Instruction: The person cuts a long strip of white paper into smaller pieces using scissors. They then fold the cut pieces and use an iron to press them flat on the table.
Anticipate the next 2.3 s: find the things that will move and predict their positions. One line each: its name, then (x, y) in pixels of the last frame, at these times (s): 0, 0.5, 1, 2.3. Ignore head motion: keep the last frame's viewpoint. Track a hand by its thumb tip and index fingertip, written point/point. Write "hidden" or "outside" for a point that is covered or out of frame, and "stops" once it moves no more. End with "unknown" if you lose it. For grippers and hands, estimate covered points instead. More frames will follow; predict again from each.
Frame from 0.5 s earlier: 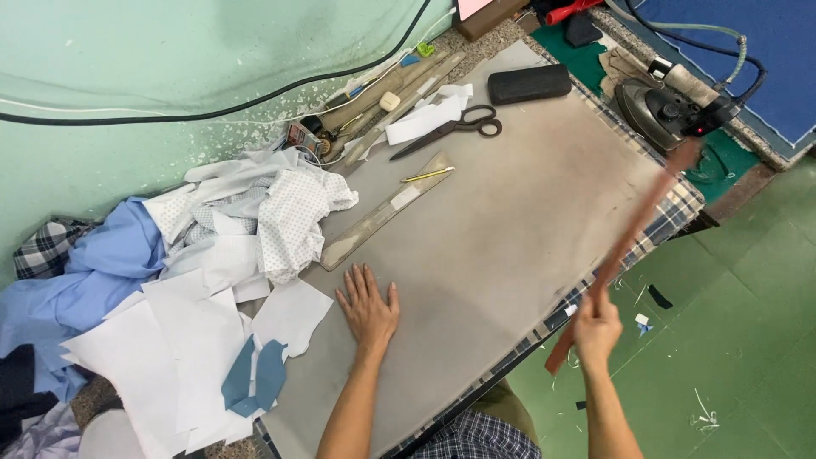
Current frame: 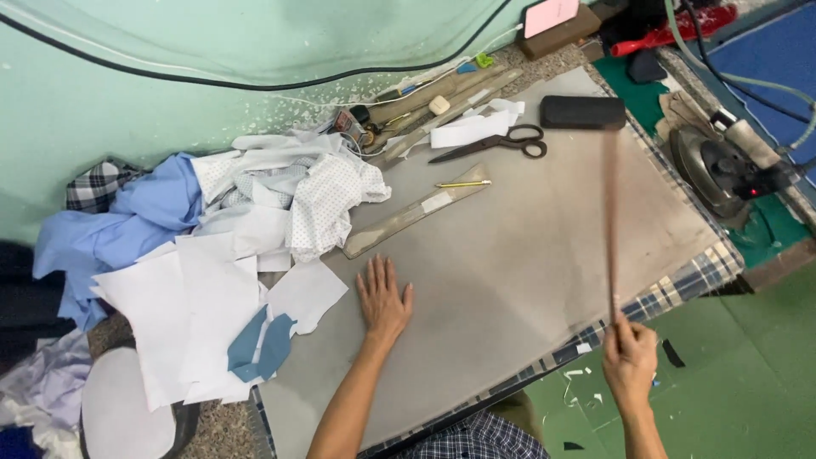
long brown wooden ruler: (612, 249) (482, 229) (446, 208) (446, 208)
left hand: (412, 284)/(389, 259) (444, 269)/(417, 259) (439, 323)/(406, 322) (463, 396)/(427, 406)
right hand: (613, 332)/(619, 312) (525, 228)/(512, 223) (481, 280)/(470, 259) (750, 183)/(779, 145)

